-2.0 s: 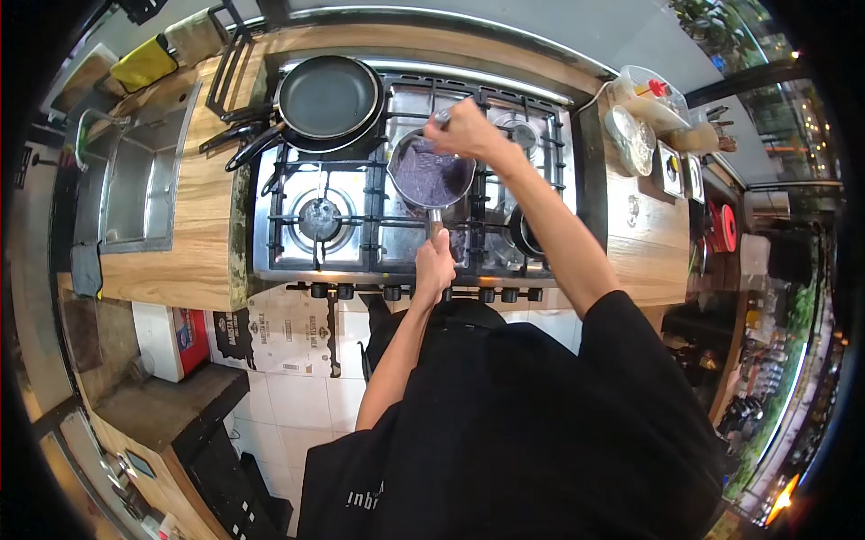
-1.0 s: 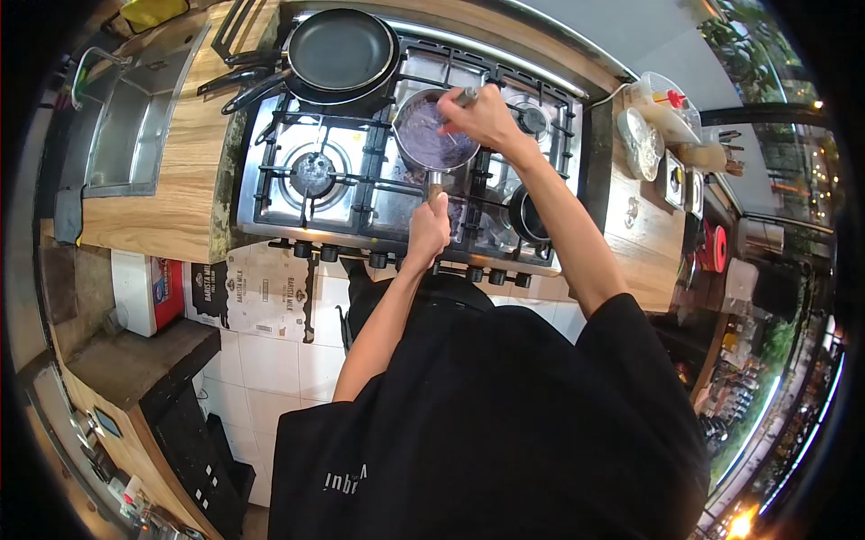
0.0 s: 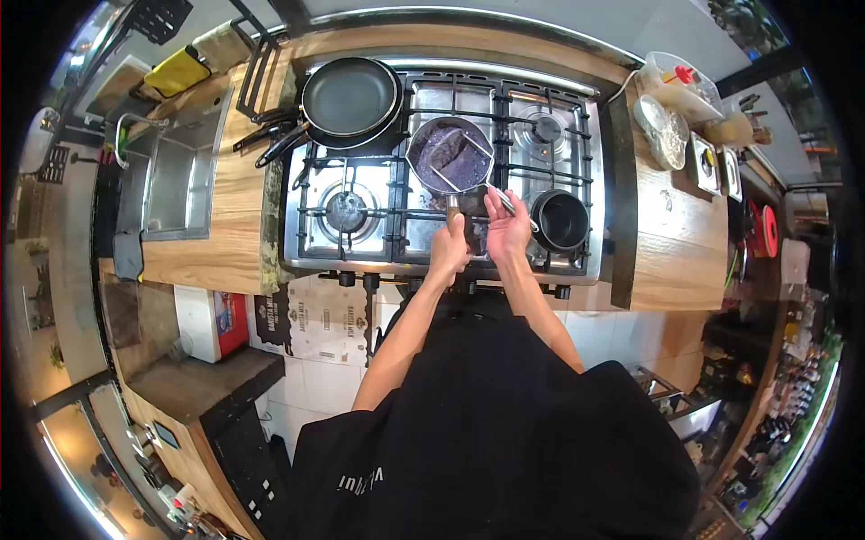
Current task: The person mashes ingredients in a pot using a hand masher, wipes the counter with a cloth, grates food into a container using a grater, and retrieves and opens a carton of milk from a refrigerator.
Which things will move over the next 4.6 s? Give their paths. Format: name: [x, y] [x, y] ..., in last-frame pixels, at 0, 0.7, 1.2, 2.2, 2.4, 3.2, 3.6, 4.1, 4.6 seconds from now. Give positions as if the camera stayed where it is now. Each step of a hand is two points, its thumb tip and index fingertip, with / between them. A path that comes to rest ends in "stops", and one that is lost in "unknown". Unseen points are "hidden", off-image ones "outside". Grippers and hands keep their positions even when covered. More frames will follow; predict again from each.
steel saucepan: [450, 155] [452, 155] [451, 154] [402, 196] [317, 222] [166, 183] [162, 174] [160, 177] [155, 175]
metal hand masher: [484, 182] [484, 180] [461, 140] [218, 205] stops
metal faucet handle: hidden hidden hidden [147, 138] [147, 138] [155, 129] [160, 120] [150, 125] [159, 119]
left hand: [460, 215]/[462, 238] [461, 214]/[463, 235] [466, 216]/[465, 233] [217, 369]/[226, 367] [150, 325]/[156, 323] [163, 135]/[163, 113] [168, 129]/[172, 116] [158, 133]/[157, 124] [164, 120]/[167, 111]
right hand: [516, 195]/[507, 191] [522, 195]/[511, 190] [456, 116]/[460, 119] [422, 273]/[425, 280] [345, 308]/[349, 314] [172, 230]/[178, 225] [160, 221]/[166, 222] [154, 225]/[159, 226] [153, 228]/[159, 229]

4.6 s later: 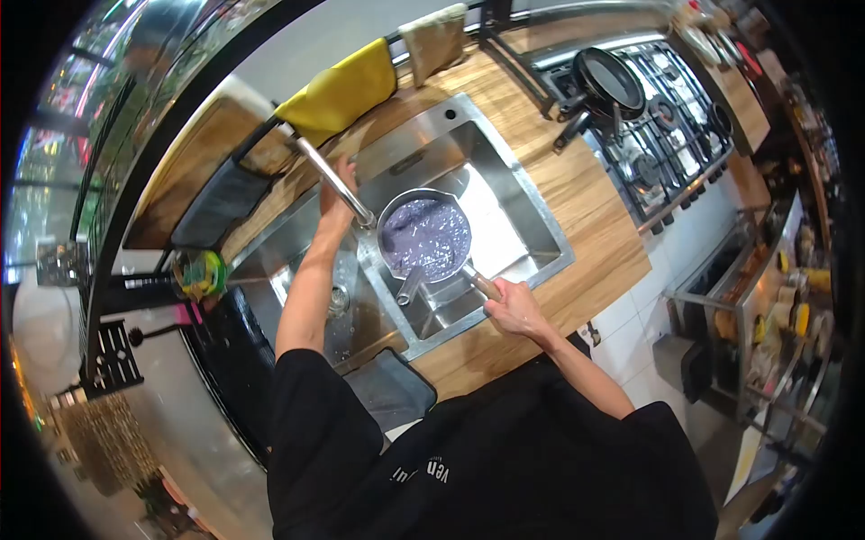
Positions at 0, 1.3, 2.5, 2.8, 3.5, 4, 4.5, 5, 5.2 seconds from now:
steel saucepan: [424, 236] [688, 109] stops
metal hand masher: [416, 271] [416, 271] [701, 88] [701, 89] [699, 90] [706, 93] [701, 93] [701, 98] [699, 89]
left hand: [353, 167]/[346, 156] [622, 381]/[611, 385] [707, 142]/[710, 149] stops
right hand: [490, 303]/[496, 298] [702, 155]/[698, 157] [702, 82]/[692, 77] [699, 85]/[699, 89] [696, 84]/[695, 87] [704, 87]/[703, 90] [698, 88]/[698, 93] [699, 93]/[698, 96] [697, 82]/[696, 87]

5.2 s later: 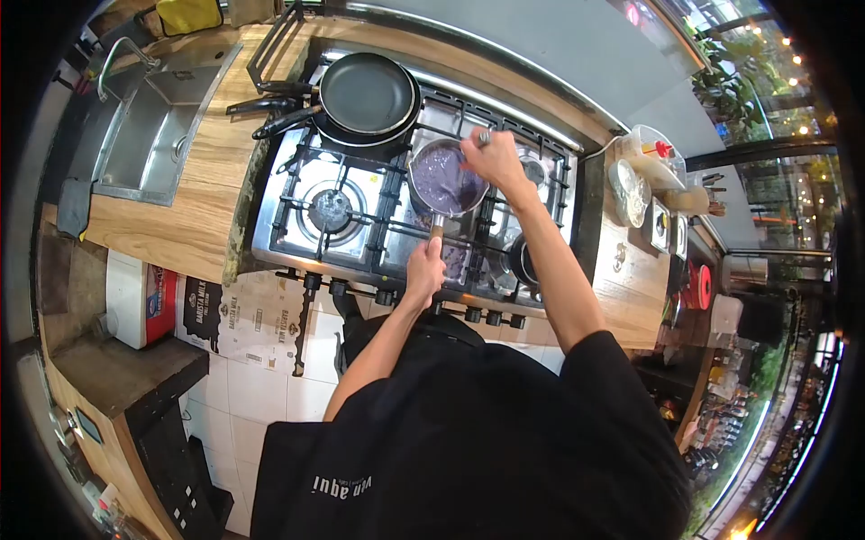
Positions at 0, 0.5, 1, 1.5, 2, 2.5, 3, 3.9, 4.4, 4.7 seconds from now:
steel saucepan: [447, 178] [446, 185] [451, 175] [448, 174] [450, 187] [453, 187] [457, 186] [458, 187] [457, 187] [467, 190]
metal hand masher: [469, 155] [461, 161] [470, 156] [466, 152] [459, 164] [465, 171] [494, 184] [482, 197] [481, 214] [479, 227]
right hand: [467, 141]/[468, 150] [458, 147]/[459, 155] [468, 148]/[469, 155] [472, 143]/[471, 152] [464, 150]/[463, 154] [471, 160]/[470, 165] [516, 179]/[508, 180] [497, 215]/[507, 215] [499, 225]/[508, 229] [495, 256]/[504, 252]

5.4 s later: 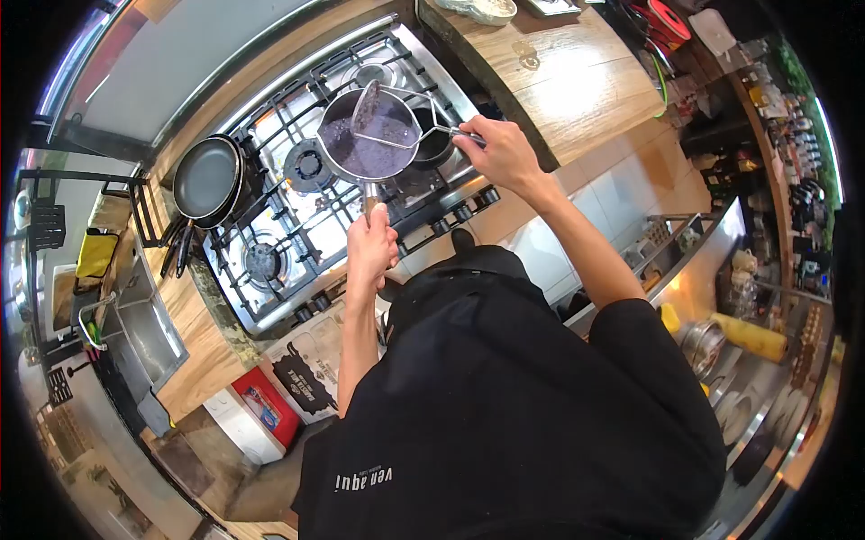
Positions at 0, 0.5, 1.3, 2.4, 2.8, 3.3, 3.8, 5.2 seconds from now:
steel saucepan: [369, 135] [393, 120] [391, 117] [410, 104] [419, 100] [419, 107] [415, 106] [405, 104]
metal hand masher: [422, 126] [445, 114] [454, 110] [462, 126] [466, 122] [472, 127] [472, 118] [462, 118]
left hand: [380, 205]/[387, 225] [412, 191]/[418, 210] [413, 190]/[416, 215] [428, 185]/[409, 200] [431, 184]/[411, 198] [426, 189]/[404, 202] [424, 189]/[404, 202] [419, 186]/[403, 198]
right hand: [458, 140]/[466, 134] [471, 121]/[477, 116] [482, 118]/[486, 113] [484, 136]/[487, 129] [488, 131]/[493, 127] [490, 136]/[496, 132] [494, 131]/[499, 127] [487, 131]/[492, 127]

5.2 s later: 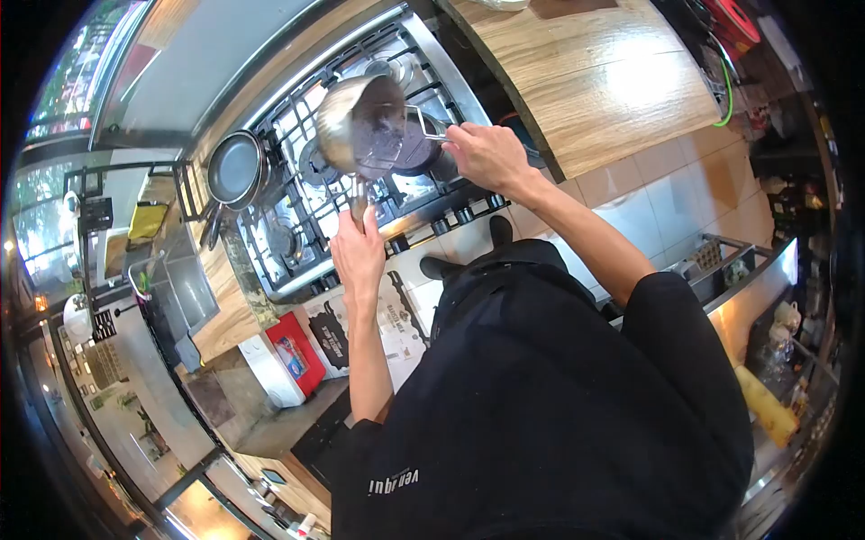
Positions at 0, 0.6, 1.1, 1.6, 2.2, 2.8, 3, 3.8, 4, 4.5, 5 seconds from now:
steel saucepan: [359, 126] [343, 138] [233, 246] [170, 315] [187, 273] [201, 274] [202, 277] [202, 277] hidden hidden hidden
metal hand masher: [420, 135] [359, 119] [197, 258] [214, 276] [214, 276] [214, 276] [214, 276] hidden hidden hidden hidden
black stove knob: [399, 243] [399, 243] [399, 243] [399, 243] [399, 243] [399, 243] [399, 243] [380, 258] stops
left hand: [369, 208]/[360, 216] [368, 210]/[379, 224] [268, 286]/[287, 290] [195, 339]/[204, 341] [203, 273]/[205, 283] [207, 285]/[212, 289] [189, 320]/[195, 319] [288, 362]/[289, 364] [307, 373]/[307, 373] [312, 365]/[312, 365] [350, 308]/[350, 314]
right hand: [448, 148]/[457, 143] [390, 116]/[387, 112] [190, 265]/[187, 249] [337, 278]/[342, 273] [365, 264]/[369, 255] [380, 280]/[392, 282] [387, 299]/[403, 298] [381, 262]/[387, 262] [381, 255]/[379, 260] [392, 255]/[390, 256] [439, 335]/[454, 331]

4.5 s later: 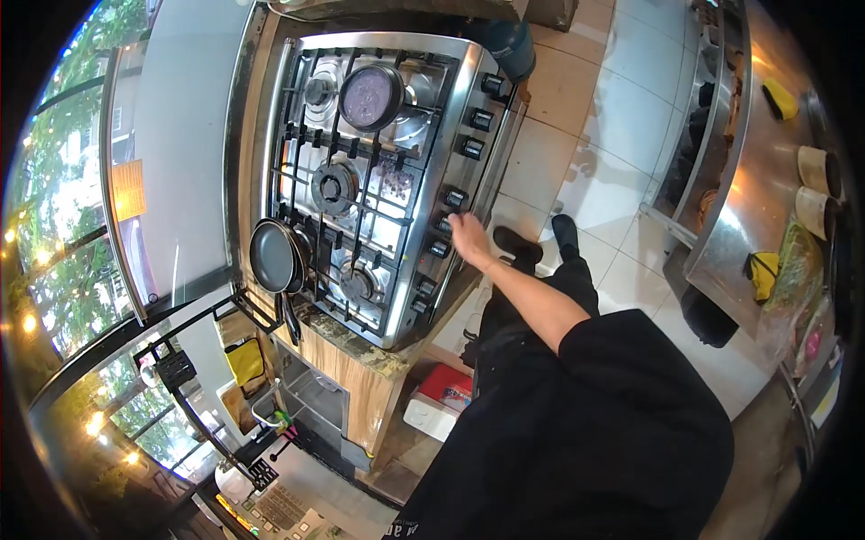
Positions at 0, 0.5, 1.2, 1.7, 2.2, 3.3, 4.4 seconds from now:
yellow cloth with dark trim: [762, 273] [762, 273] [762, 261] [767, 157] [743, 259] [743, 259] hidden
yellow cloth with dark trim: [780, 100] [780, 100] [780, 100] [780, 100] [787, 98] [797, 334] hidden
left hand: [460, 385]/[463, 386] [458, 299]/[466, 308] [642, 144]/[637, 141] [681, 18]/[675, 17] [782, 96]/[795, 99] [685, 417]/[681, 419] [811, 388]/[809, 393]
right hand: [455, 214]/[458, 221] [562, 255]/[576, 243] [766, 257]/[773, 282] [777, 160]/[781, 178] [740, 224]/[740, 254] [598, 381]/[603, 373] [733, 488]/[731, 485]

